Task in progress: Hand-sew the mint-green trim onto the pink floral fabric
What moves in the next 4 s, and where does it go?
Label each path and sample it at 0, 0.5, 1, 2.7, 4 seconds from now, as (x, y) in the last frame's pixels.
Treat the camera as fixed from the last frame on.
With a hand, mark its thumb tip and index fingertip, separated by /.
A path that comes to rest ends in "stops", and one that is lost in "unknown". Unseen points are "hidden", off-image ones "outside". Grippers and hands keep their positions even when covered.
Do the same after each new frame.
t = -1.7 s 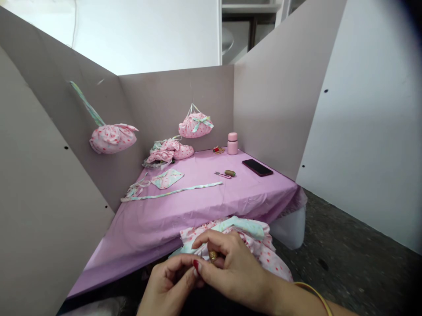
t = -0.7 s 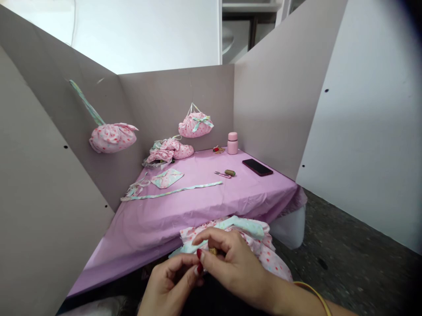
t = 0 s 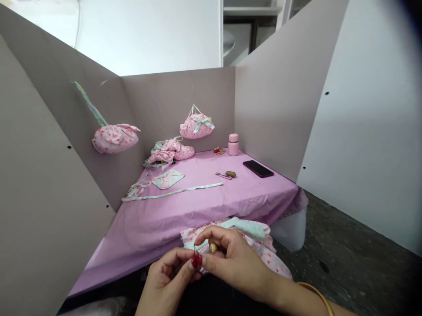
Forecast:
pink floral fabric with mint band: (249, 240) (250, 240) (248, 241) (228, 238) (247, 237)
mint-green trim strip: (199, 250) (188, 261) (191, 259) (183, 266) (185, 262)
sewing needle with thread: (195, 250) (197, 248) (196, 249) hidden (184, 242)
left hand: (200, 258)/(201, 261) (187, 251)/(189, 255) (185, 251)/(193, 246) (188, 248)/(186, 247) (184, 250)/(185, 249)
right hand: (196, 258)/(195, 248) (201, 247)/(200, 255) (197, 251)/(196, 250) unknown

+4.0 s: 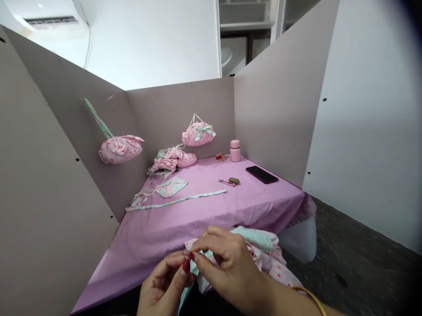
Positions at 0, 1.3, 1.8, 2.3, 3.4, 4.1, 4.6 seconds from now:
pink floral fabric with mint band: (254, 248) (250, 248) (237, 259) (236, 244) (251, 248) stops
mint-green trim strip: (190, 276) (186, 281) (189, 276) (189, 277) (184, 291) (199, 261) (198, 261)
sewing needle with thread: (189, 255) (189, 265) hidden hidden (188, 256) stops
right hand: (197, 253)/(187, 261) (190, 268)/(192, 276) unknown

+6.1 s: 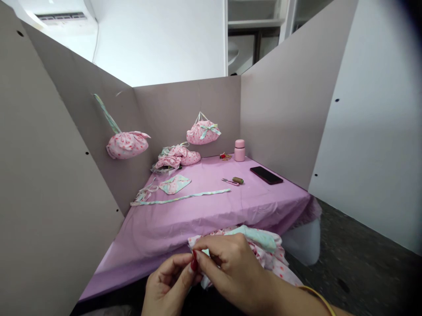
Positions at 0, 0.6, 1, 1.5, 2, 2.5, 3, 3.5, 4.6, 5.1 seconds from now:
mint-green trim strip: (205, 254) (205, 254) (204, 254) (204, 255) (204, 254) (204, 254) (205, 254) (202, 255) (196, 257) (200, 254)
left hand: (198, 263)/(198, 257) (198, 263)/(198, 256) (197, 264)/(200, 255) (199, 265)/(200, 258) (200, 265)/(203, 256) (200, 264)/(202, 255) (203, 267)/(204, 255) (201, 272)/(207, 261) unknown
right hand: (201, 254)/(199, 269) (200, 254)/(197, 269) (199, 255)/(197, 269) (199, 258)/(188, 256) (200, 256)/(190, 263) (201, 257)/(191, 262) (204, 261)/(195, 268) (204, 264)/(194, 268) (202, 254)/(192, 247) (203, 266)/(191, 257)

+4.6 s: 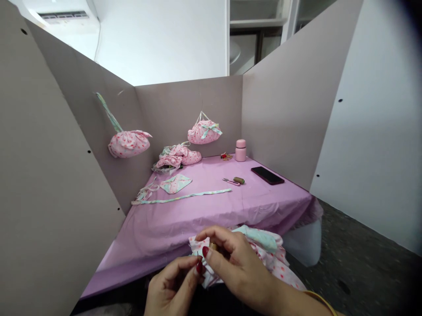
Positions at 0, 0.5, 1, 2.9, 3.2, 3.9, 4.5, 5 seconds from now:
right hand: (204, 252)/(195, 246) (205, 265)/(193, 256) (205, 266)/(194, 258) (202, 268)/(189, 253) (203, 259)/(193, 247) (204, 263)/(193, 258) (207, 265)/(197, 267) (206, 268)/(193, 273)

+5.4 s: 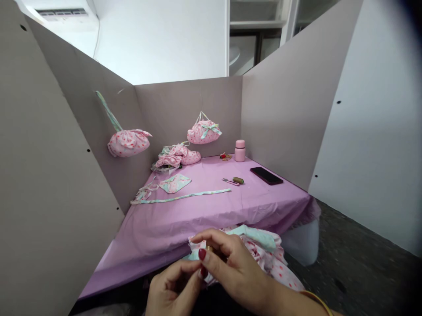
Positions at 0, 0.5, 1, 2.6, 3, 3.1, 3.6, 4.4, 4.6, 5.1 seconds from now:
pink floral fabric with mint band: (254, 246) (253, 246) (252, 245) (238, 253) (239, 242) (260, 243) (255, 246) stops
mint-green trim strip: (195, 255) (200, 255) (197, 263) (195, 270) (194, 273) (195, 269) (195, 267) (203, 256) stops
sewing needle with thread: (196, 255) (194, 255) (200, 245) hidden hidden (198, 254) (192, 252) stops
right hand: (200, 254)/(191, 245) (197, 262)/(193, 243) (201, 243)/(200, 250) unknown

